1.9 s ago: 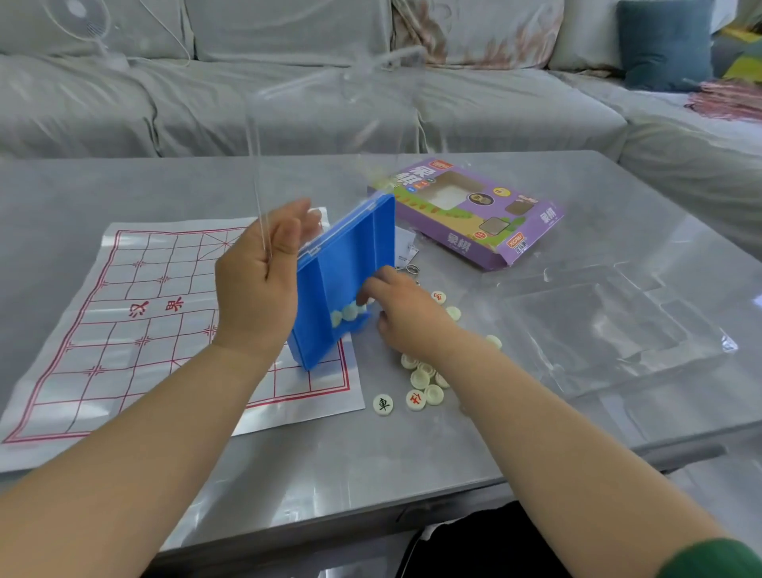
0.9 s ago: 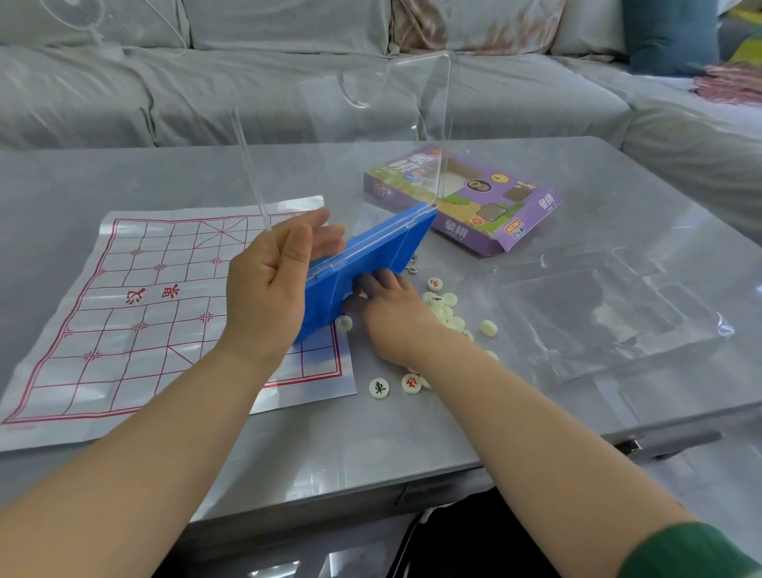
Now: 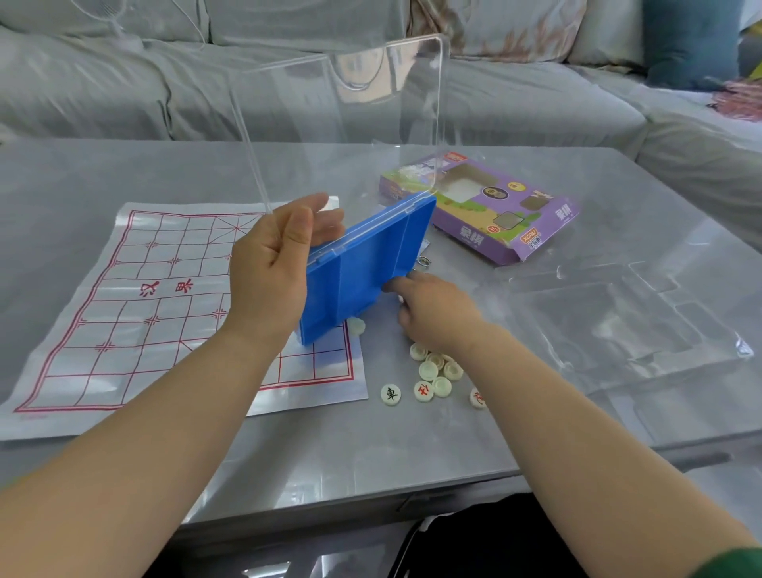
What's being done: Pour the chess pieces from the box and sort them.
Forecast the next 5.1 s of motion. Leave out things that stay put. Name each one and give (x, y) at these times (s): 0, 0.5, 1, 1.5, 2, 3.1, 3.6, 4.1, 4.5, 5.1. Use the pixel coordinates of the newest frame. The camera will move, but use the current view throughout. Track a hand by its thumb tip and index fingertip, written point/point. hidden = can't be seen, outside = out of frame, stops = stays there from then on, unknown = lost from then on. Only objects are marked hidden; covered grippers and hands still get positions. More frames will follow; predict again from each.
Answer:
blue plastic box with clear lid: (363, 262) (284, 254) (313, 292) (381, 277) (477, 186) stops
white chessboard sheet with red grid: (190, 300) (190, 300) (190, 300) (190, 300) (215, 278) (179, 300) (167, 312) stops
pile of round chess pieces: (438, 364) (438, 364) (438, 364) (438, 364) (438, 364) (438, 364) (425, 331) (423, 325) (410, 316) (412, 331)
left hand: (300, 200)/(331, 191) (125, 183)/(141, 162) (244, 299)/(243, 241) (358, 340)/(357, 273) (310, 337)/(308, 279) (258, 356)/(274, 295) (346, 349)/(331, 334) (409, 362)/(400, 295) (394, 315)/(387, 270) (376, 336)/(384, 285)
right hand: (400, 300)/(379, 279) (336, 266)/(324, 264) (359, 268)/(342, 266) (398, 275)/(406, 252) (492, 182)/(503, 174) (463, 229)/(485, 192) (413, 355)/(427, 306) (413, 361)/(418, 300) (397, 349)/(395, 291) (412, 321)/(433, 282)

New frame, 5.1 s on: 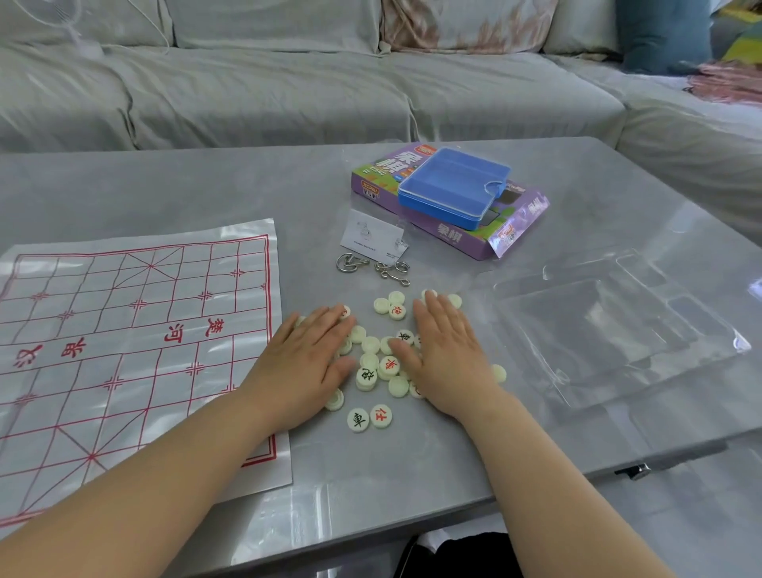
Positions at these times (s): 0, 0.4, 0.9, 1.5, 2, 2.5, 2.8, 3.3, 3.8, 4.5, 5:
pile of round chess pieces: (381, 354) (387, 348) (399, 346) (389, 349) (372, 355) (383, 357) (384, 344) (371, 332) (364, 336) stops
round chess piece with red character: hidden (336, 302) (331, 298) (331, 298) (331, 298) (331, 298) (331, 298) (332, 298) (310, 277) stops
left hand: (347, 357)/(358, 296) (382, 355)/(377, 300) (398, 323)/(403, 285) (360, 349)/(372, 297) (326, 401)/(317, 398) (355, 429)/(373, 322) (376, 399)/(375, 330) (339, 293)/(334, 264) (317, 272)/(314, 260) (304, 302)/(302, 301) (305, 306)/(307, 285)
right hand: (390, 334)/(412, 289) (402, 324)/(420, 282) (434, 352)/(453, 308) (409, 386)/(382, 333) (365, 402)/(369, 393) (409, 399)/(405, 319) (399, 372)/(385, 322) (338, 351)/(343, 300) (348, 342)/(346, 318) (374, 341)/(362, 316) (384, 331)/(374, 316)

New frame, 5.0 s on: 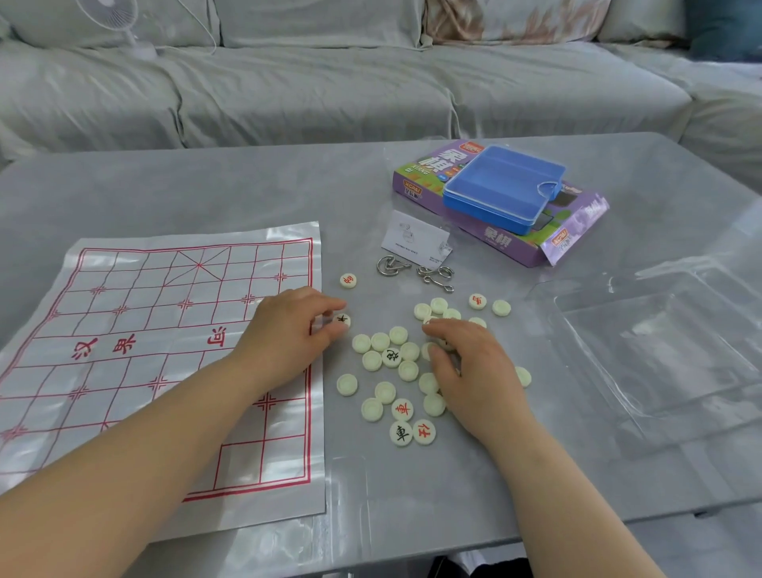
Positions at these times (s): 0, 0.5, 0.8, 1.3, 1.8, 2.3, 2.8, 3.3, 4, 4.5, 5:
white chessboard sheet with red grid: (170, 341) (170, 341) (170, 341) (170, 341) (170, 341) (170, 341) (162, 349) (138, 318) stops
round chess piece with red advisor character: (424, 431) (424, 431) (424, 431) (430, 388) (430, 361) (376, 286) stops
round chess piece with black character: (342, 321) (343, 365) (356, 450) stops
round chess piece with red character: (402, 409) (402, 409) (402, 409) (401, 405) (403, 389) (344, 292) stops
round chess piece with black character: (346, 384) (346, 384) (346, 384) (346, 384) (346, 384) (346, 384) (346, 384) (333, 359) (335, 403) stops
round chess piece with black character: hidden hidden hidden hidden hidden hidden hidden hidden hidden (370, 411) (355, 387)
round chess piece with red character: hidden hidden hidden hidden hidden hidden hidden hidden hidden (379, 387) (397, 414)
left hand: (347, 311)/(348, 289) (361, 373)/(357, 357) (365, 470)/(371, 461) (419, 404)/(413, 378) (428, 389)/(421, 362) (355, 282)/(350, 270) (314, 380)/(329, 307) (279, 351)/(291, 286) (326, 436)/(338, 413) (371, 398)/(375, 394) (361, 359)/(366, 357)
right hand: (428, 342)/(417, 325) (411, 409)/(402, 368) (417, 435)/(410, 395) (422, 389)/(426, 369) (426, 367)/(428, 345) (371, 274)/(378, 266) (336, 395)/(338, 374) (327, 338)/(324, 335) (346, 381)/(340, 365) (383, 382)/(358, 359) (396, 397)/(373, 390)

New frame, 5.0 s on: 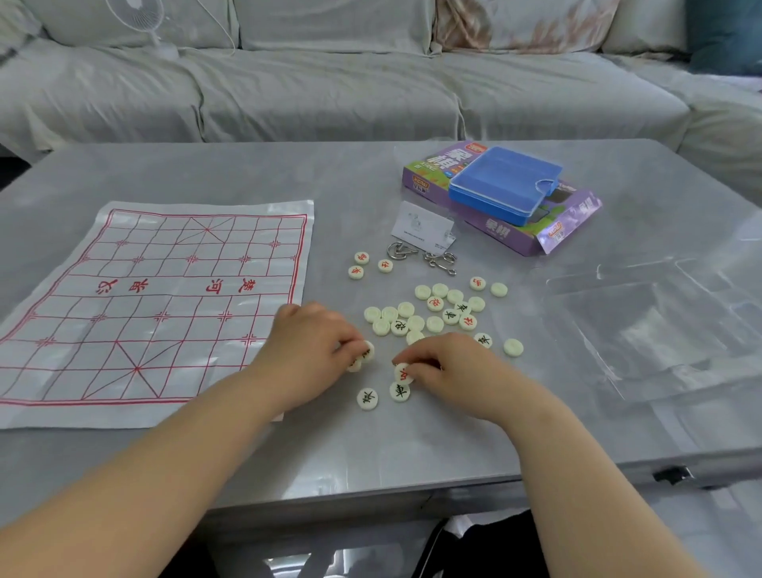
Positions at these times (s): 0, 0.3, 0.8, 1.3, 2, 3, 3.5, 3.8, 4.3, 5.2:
round chess piece with black character: (354, 364) (326, 385) (331, 380) stops
round chess piece with black character: (367, 350) (351, 362) stops
round chess piece with red character: (404, 373) (389, 357) (381, 282) stops
round chess piece with black advisor character: (373, 315) (373, 315) (373, 315) (374, 313) (334, 337) (333, 336) (332, 336) (333, 335) (333, 337) (334, 343)
round chess piece with red character: hidden hidden (379, 325) (385, 315) (385, 327) (368, 325) (337, 275) stops
round chess piece with black cannon character: (399, 327) (399, 327) (399, 327) (399, 327) (399, 327) (399, 327) (404, 324) (377, 344) (379, 364) (379, 364)
round chess piece with black character: hidden hidden hidden hidden hidden (391, 304) (391, 304) (391, 304) (391, 304) (352, 304)
left hand: (373, 324)/(377, 325) (335, 351)/(345, 352) (337, 331)/(343, 321) (382, 302)/(382, 287) (337, 307)/(347, 303) (387, 313)/(386, 291) (345, 268)/(336, 243) (337, 320)/(330, 314) (384, 316)/(387, 290) (348, 284)/(345, 300)
right hand: (404, 356)/(383, 352) (390, 347)/(378, 342) (388, 270)/(377, 267) (382, 310)/(376, 299) (388, 307)/(376, 304) (420, 307)/(413, 304) (390, 316)/(398, 303) (364, 337)/(367, 319) (454, 315)/(440, 310) (404, 331)/(405, 315)

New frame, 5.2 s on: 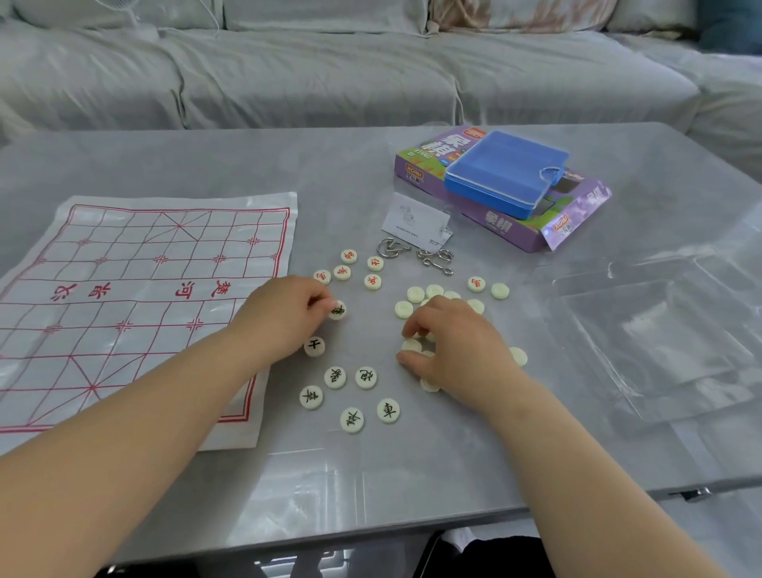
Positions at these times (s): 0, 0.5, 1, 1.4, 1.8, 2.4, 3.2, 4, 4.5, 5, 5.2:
round chess piece with black character: (335, 377) (335, 377) (335, 377) (335, 377) (336, 383) (337, 393) stops
round chess piece with black character: (337, 310) (327, 320) (353, 356) (355, 360) (360, 384) stops
round chess piece with red character: (411, 348) (400, 337) (389, 345) (383, 336) (343, 290) (329, 280) stops
round chess piece with red character: hidden hidden hidden hidden hidden hidden (429, 364) (420, 354) (362, 347) (371, 342) (366, 325)
round chess piece with black advisor character: hidden hidden hidden hidden hidden (436, 383) (436, 383) (430, 377) (420, 400) (418, 394) (391, 381)
left hand: (332, 288)/(329, 305) (337, 309)/(330, 296) (361, 342)/(364, 325) (378, 431)/(373, 333) (382, 426)/(376, 382) (258, 381)/(277, 309) (260, 385)/(279, 312) (429, 350)/(431, 336) (371, 321)/(377, 323) (383, 331)/(374, 321) (378, 311)/(366, 306)
right hand: (395, 341)/(396, 321) (404, 315)/(390, 310) (395, 323)/(384, 319) (375, 328)/(372, 314) (339, 282)/(340, 274) (387, 285)/(387, 258) (441, 314)/(435, 300) (417, 367)/(415, 346) (414, 361)/(405, 359) (405, 381)/(395, 358) (380, 373)/(371, 344)

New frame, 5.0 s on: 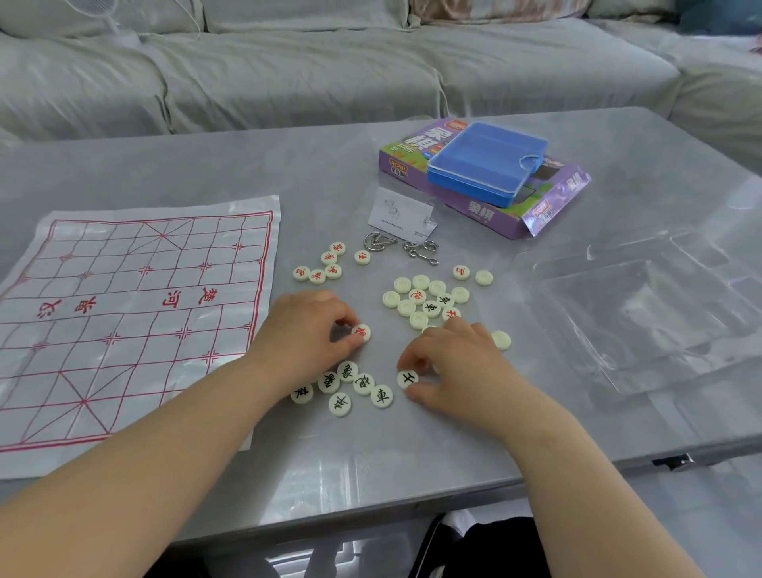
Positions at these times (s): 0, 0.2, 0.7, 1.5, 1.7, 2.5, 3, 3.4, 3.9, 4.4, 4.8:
round chess piece with red character: (361, 333) (355, 317) (327, 270) (340, 268) stops
round chess piece with black advisor character: (407, 379) (381, 368) stops
round chess piece with red character: hidden hidden hidden (430, 333) (432, 334) (429, 339) (416, 344) (345, 316) (328, 284) stops
round chess piece with black character: (391, 299) (391, 299) (391, 299) (392, 299) (393, 301) (373, 298) (343, 303) (315, 350) (316, 368) stops
round chess piece with red character: (441, 364) (441, 364) (441, 364) (441, 364) (441, 364) (436, 359) (433, 357) (394, 324) (350, 287) stops
round chess piece with red character: hidden hidden (392, 279) (392, 279) (392, 279) (392, 279) (392, 279) (392, 279) (392, 279) (384, 262) (374, 268)
left hand: (371, 320)/(363, 312) (365, 302)/(355, 298) (336, 259)/(325, 253) (411, 305)/(413, 281) (410, 313)/(414, 285) (377, 288)/(381, 284) (338, 289)/(348, 278) (305, 333)/(323, 328) (308, 339)/(327, 335) (306, 340)/(318, 348) (306, 339)/(318, 350)
right hand: (393, 367)/(383, 346) (369, 360)/(360, 334) (419, 315)/(422, 299) (432, 314)/(420, 309) (436, 314)/(421, 308) (420, 341)/(411, 310) (417, 338)/(405, 318) (353, 302)/(346, 297) (390, 262)/(385, 247) (394, 251)/(388, 257) (389, 252)/(381, 253)

